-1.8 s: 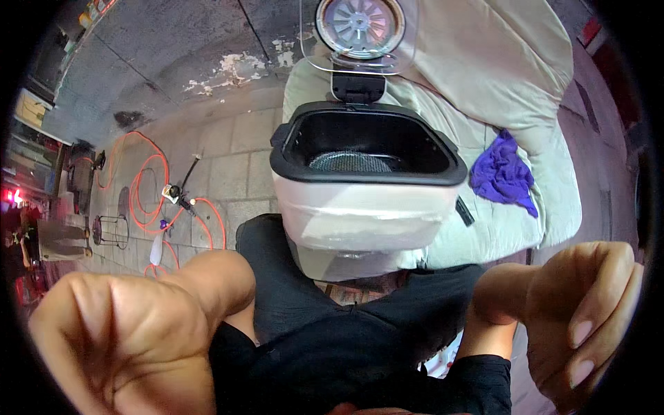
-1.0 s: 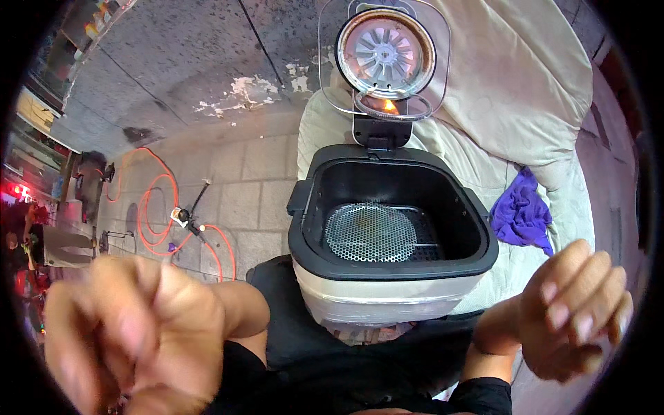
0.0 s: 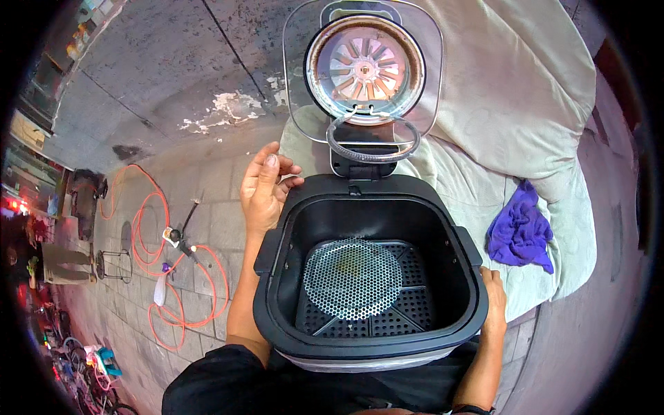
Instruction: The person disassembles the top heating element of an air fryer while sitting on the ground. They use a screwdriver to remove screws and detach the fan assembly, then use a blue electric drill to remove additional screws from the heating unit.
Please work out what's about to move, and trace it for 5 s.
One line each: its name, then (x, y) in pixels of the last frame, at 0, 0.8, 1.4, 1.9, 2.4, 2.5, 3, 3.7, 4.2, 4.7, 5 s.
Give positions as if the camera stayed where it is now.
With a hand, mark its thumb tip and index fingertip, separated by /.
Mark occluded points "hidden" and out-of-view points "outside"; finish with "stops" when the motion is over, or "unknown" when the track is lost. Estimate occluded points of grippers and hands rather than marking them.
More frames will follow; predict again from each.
left hand: (269, 159)/(276, 145) (302, 131)/(309, 126) (296, 135)/(301, 130) (278, 130)/(282, 126) (264, 115)/(276, 109) (263, 113)/(276, 105) (278, 130)/(286, 121) (285, 156)/(284, 143) (303, 141)/(302, 130) (294, 134)/(297, 123) (282, 128)/(285, 119)
right hand: (472, 284)/(483, 270) (472, 279)/(473, 270) (470, 271)/(471, 268) (455, 266)/(462, 261) (543, 347)/(544, 341) (527, 385)/(527, 382) outside (429, 313)/(423, 307) (420, 391)/(415, 388) (473, 413)/(483, 409) (484, 401)/(495, 395)

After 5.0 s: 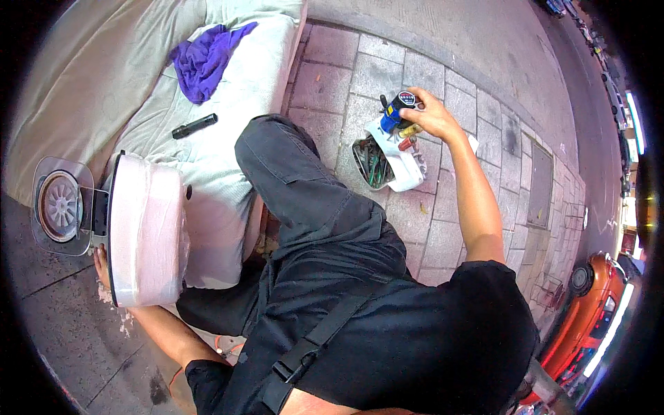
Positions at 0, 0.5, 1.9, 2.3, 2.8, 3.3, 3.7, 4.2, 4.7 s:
blue electric drill: (396, 112) (430, 90) (150, 109) (141, 120) (151, 114) (140, 125) (135, 130) stops
left hand: (101, 251)/(101, 246) (100, 248)/(99, 244) (111, 242)/(111, 238) (112, 240)/(114, 233) stops
right hand: (403, 110)/(409, 95) (457, 60)/(469, 56) (173, 95)/(177, 103) (165, 116)/(175, 114) (184, 116)/(186, 115) (172, 127)/(176, 122) (168, 132)/(172, 127) (168, 136)/(172, 134) (168, 138)/(175, 133)

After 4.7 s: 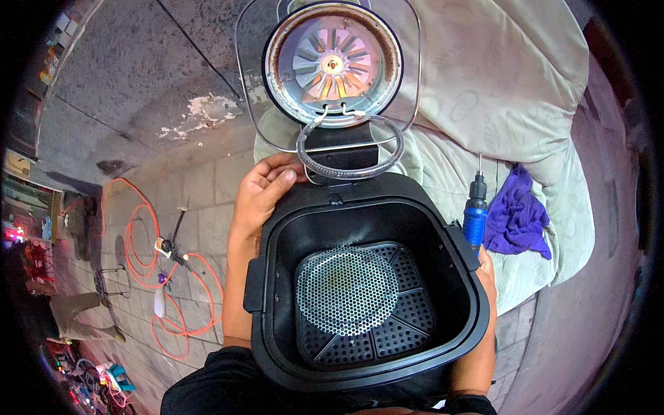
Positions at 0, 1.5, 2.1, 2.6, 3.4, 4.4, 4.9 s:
blue electric drill: (474, 223) hidden hidden hidden hidden (461, 225) (461, 223)

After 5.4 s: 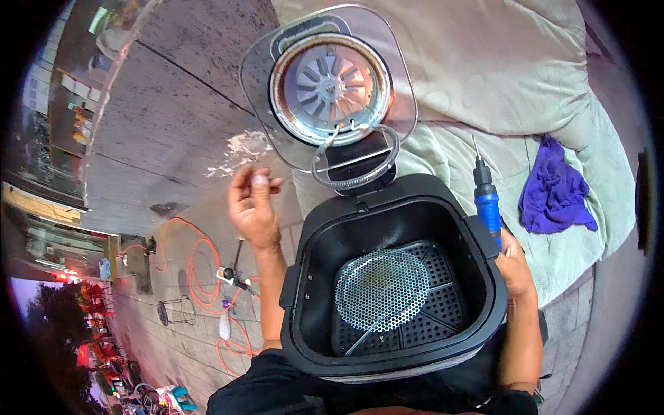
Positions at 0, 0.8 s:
left hand: (270, 177)/(261, 164) (364, 96)/(352, 91)

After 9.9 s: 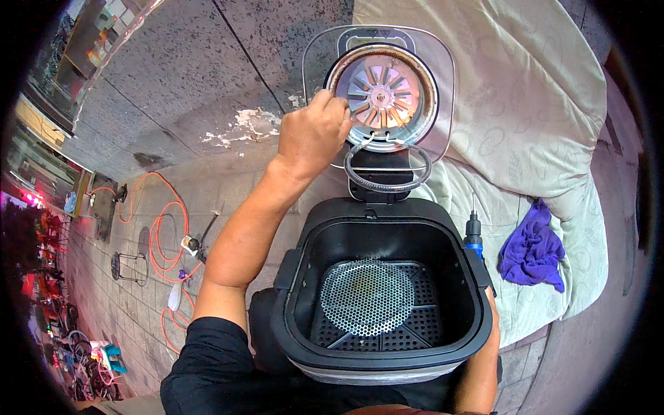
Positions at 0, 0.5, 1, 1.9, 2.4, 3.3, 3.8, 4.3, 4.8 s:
blue electric drill: (474, 245) (475, 245) (474, 246) (473, 247) (474, 246) (475, 244) (474, 243) (507, 252) (503, 267)
left hand: (348, 113)/(344, 110) (347, 112)/(342, 107) (338, 84)/(330, 68) (339, 78)/(328, 66) (327, 73)/(297, 56) (327, 79)/(324, 83) (330, 82)/(327, 83) (335, 112)/(324, 94) (312, 116)/(318, 104)
right hand: (466, 285)/(461, 270) (464, 288)/(459, 271) (463, 291)/(456, 270) (462, 290)/(456, 270) (463, 289)/(458, 269) (467, 286)/(461, 270) (467, 284)/(461, 268) (497, 268)/(509, 255) (506, 275)/(517, 265)

